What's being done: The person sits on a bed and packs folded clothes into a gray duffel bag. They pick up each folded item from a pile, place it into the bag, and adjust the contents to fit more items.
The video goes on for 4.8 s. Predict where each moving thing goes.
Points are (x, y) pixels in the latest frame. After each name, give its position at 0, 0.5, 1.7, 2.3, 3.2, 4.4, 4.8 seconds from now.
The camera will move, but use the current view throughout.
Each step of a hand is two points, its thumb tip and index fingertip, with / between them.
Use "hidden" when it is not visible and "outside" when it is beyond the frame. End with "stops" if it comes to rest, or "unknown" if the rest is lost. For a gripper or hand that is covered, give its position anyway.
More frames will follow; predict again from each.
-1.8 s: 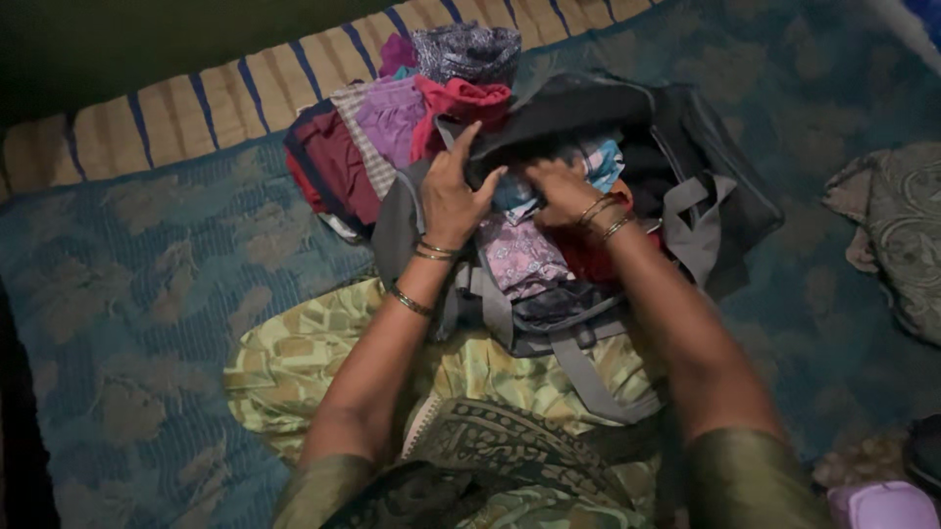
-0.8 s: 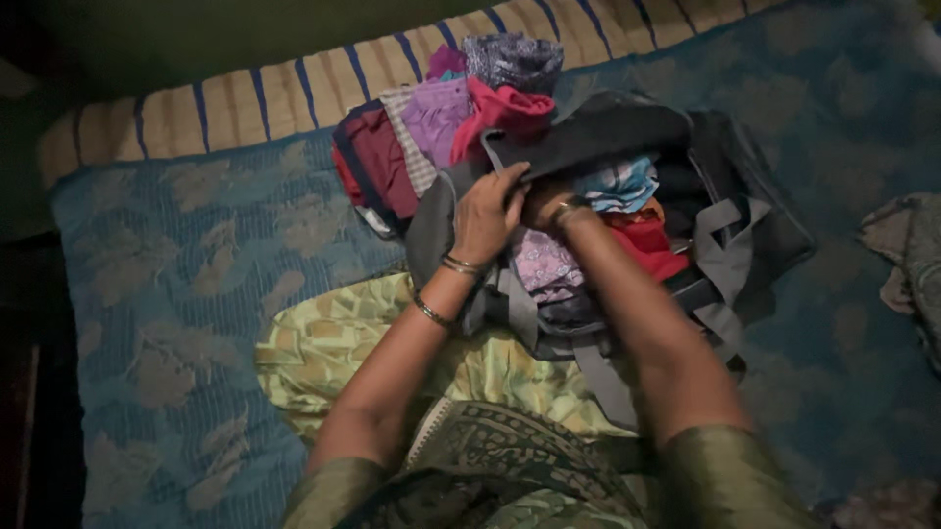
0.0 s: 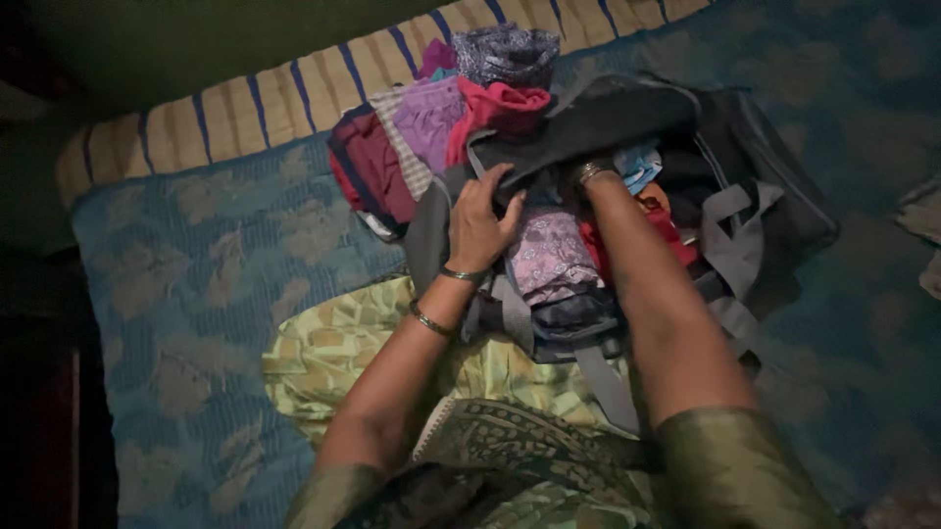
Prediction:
gray duffel bag: (610, 220) (599, 215) (631, 226) (627, 229) (614, 219) stops
blue plaid garment: (606, 173) (589, 174) stops
bright pink folded garment: (497, 112) (497, 112) (497, 112) (497, 112) (502, 98) (507, 108) (452, 77)
left hand: (521, 196)/(508, 166) (513, 199)/(486, 163) (506, 149)/(477, 110) (516, 166)/(488, 136) (503, 127)/(466, 100) (480, 139)/(477, 122) (440, 126)/(415, 102)
right hand: (558, 164)/(553, 114) (575, 207)/(575, 175) (575, 221)/(580, 173) (612, 200)/(638, 168) (616, 206)/(642, 168) stops

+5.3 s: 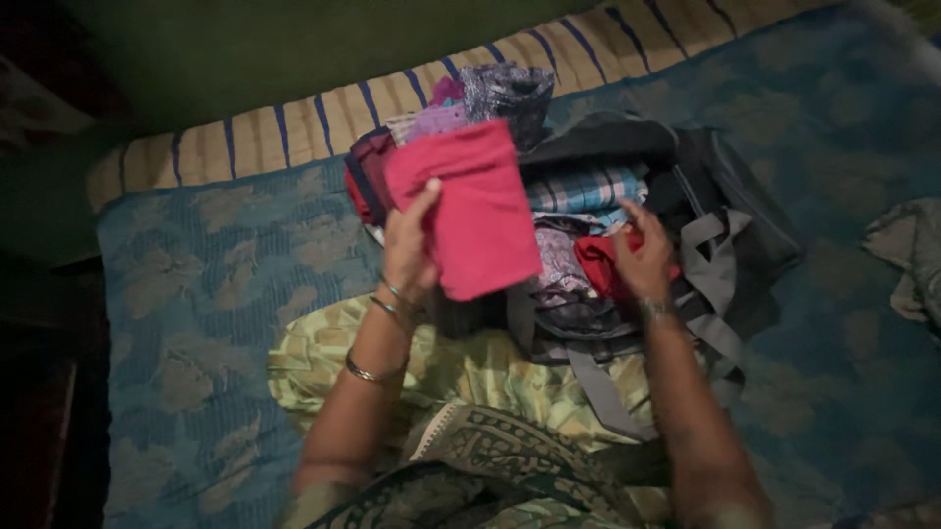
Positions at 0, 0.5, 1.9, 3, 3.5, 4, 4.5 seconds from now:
bright pink folded garment: (468, 210) (563, 247) (548, 286) (533, 268) (611, 272) (613, 272) (598, 281)
left hand: (432, 186)/(439, 167) (566, 310)/(559, 248) (536, 295)/(535, 252) (554, 341)/(552, 284) (558, 333)/(557, 264) (593, 282)/(574, 257) (590, 279)/(592, 267)
right hand: (619, 227)/(626, 200) (561, 268)/(560, 244) (592, 270)/(557, 248) (547, 318)/(554, 269) (624, 279)/(622, 256) (625, 283)/(614, 266) (655, 269)/(668, 254)

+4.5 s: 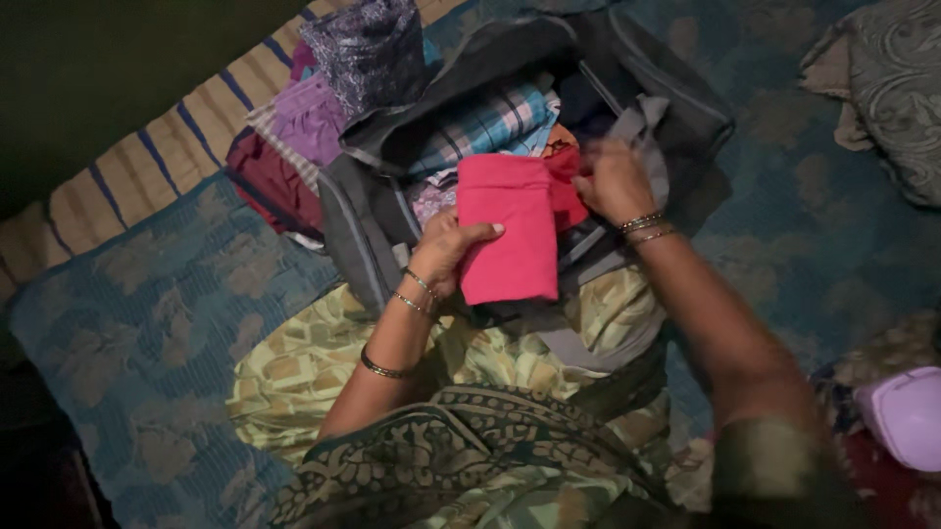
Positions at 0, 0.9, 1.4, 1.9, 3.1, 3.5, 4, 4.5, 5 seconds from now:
gray duffel bag: (522, 162) (530, 159) (533, 160) (531, 157) (516, 169) (516, 165) (505, 171) (508, 168) (530, 167)
bright pink folded garment: (507, 228) (635, 108) (634, 98) (668, 90) (621, 94) (595, 91) (580, 109) (575, 93) (586, 99)
left hand: (498, 229)/(500, 212) (571, 140)/(580, 129) (607, 156)/(607, 147) (625, 109)/(631, 134) (595, 220)/(582, 209) (568, 265)/(582, 233) (520, 302)/(530, 254) (499, 316)/(503, 275) (356, 129)/(336, 102)
right hand: (578, 181)/(587, 159) (694, 92)/(708, 53) (683, 96)/(690, 56) (678, 103)/(681, 67) (589, 148)/(618, 94) (602, 103)/(604, 90) (599, 125)/(601, 83) (576, 107)/(615, 70) (575, 131)/(610, 94)

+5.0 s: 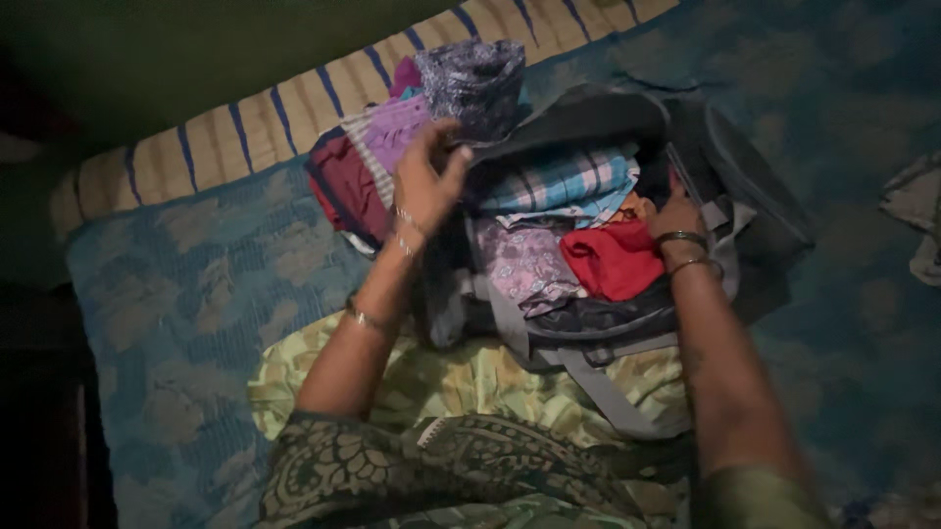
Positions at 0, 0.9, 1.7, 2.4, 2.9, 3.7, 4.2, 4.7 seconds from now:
bright pink folded garment: (675, 179) hidden hidden (663, 209) stops
navy and white patterned garment: (473, 88) (464, 90) (292, 78) (339, 232) (481, 252) (507, 280) (552, 258) (568, 276)
left hand: (464, 156)/(452, 129) (449, 126)/(431, 104) (236, 90)/(175, 68) (246, 196)/(239, 223) (398, 214)/(396, 196) (475, 319)/(459, 255) (539, 378)/(542, 284) (503, 323)/(498, 261)
right hand: (645, 204)/(686, 178) (644, 201)/(681, 179) (646, 198)/(682, 175) (606, 209)/(623, 177) (537, 284)/(510, 249) (569, 260)/(556, 225) (552, 293)/(549, 270) (589, 307)/(571, 259)

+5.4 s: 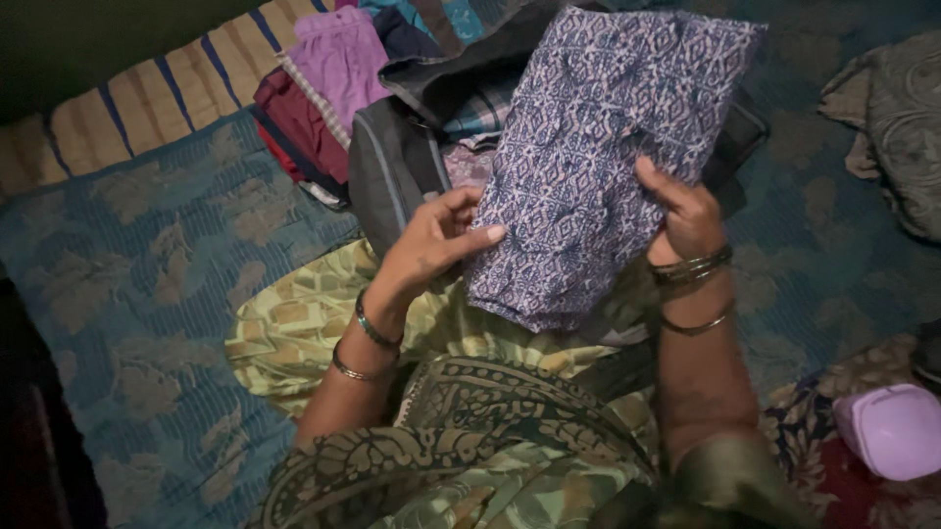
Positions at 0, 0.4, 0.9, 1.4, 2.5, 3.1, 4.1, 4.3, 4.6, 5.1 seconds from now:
gray duffel bag: (551, 125) (551, 125) (551, 125) (551, 125) (551, 125) (551, 125) (551, 125) (554, 135) (548, 147) (557, 144)
navy and white patterned garment: (603, 162) (683, 85) (469, 238) (550, 278) (464, 196) (521, 198) (518, 208) (530, 192) (557, 176) (611, 101)
left hand: (497, 239)/(498, 202) (450, 207)/(490, 163) (412, 261)/(419, 244) (499, 298)/(518, 201) (465, 239)/(471, 215) (587, 349)/(540, 214) (498, 229)/(502, 202) (508, 212)/(511, 187) (535, 177)/(535, 155) (579, 139)/(576, 108)
right hand: (648, 166)/(637, 138) (637, 164)/(641, 120) (493, 314)/(463, 251) (599, 236)/(555, 221) (477, 252)/(462, 232) (529, 234)/(506, 227) (613, 171)/(624, 130) (636, 182)/(633, 159) (664, 146)/(672, 139) (705, 114)/(702, 101)

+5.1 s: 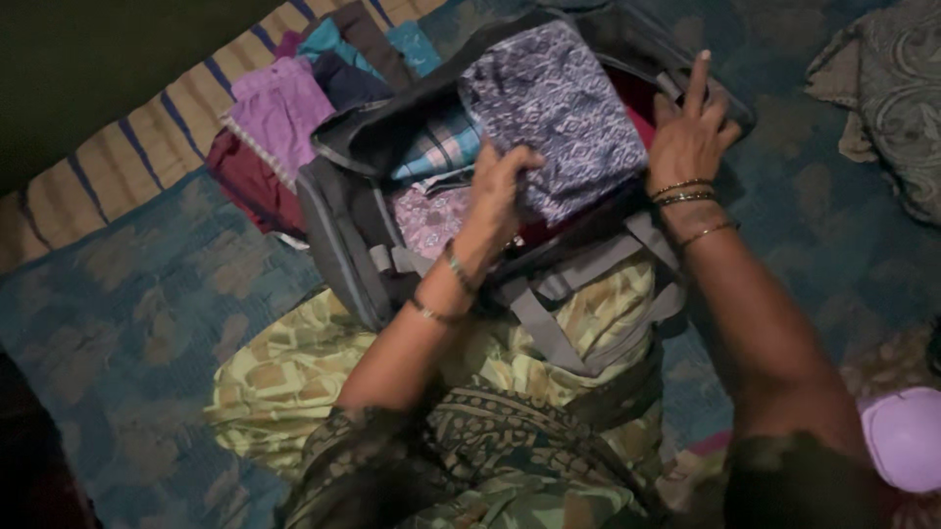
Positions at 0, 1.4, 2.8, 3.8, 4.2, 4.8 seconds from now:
gray duffel bag: (515, 162) (516, 163) (505, 145) (512, 151) stops
navy and white patterned garment: (556, 121) (588, 137) (585, 117) (604, 112) (590, 119) (591, 130)
red folded garment: (547, 231) (547, 231) (547, 231) (500, 199) (480, 204) (467, 195)
left hand: (527, 164)/(522, 130) (587, 228)/(571, 200) (562, 271)/(575, 244) (566, 300)/(569, 246) (405, 223)/(413, 204) (321, 140)/(289, 143)
right hand: (665, 115)/(661, 102) (549, 180)/(577, 119) (567, 168)/(609, 64) (587, 188)/(583, 133) (575, 196)/(573, 165) (535, 204)/(515, 146)

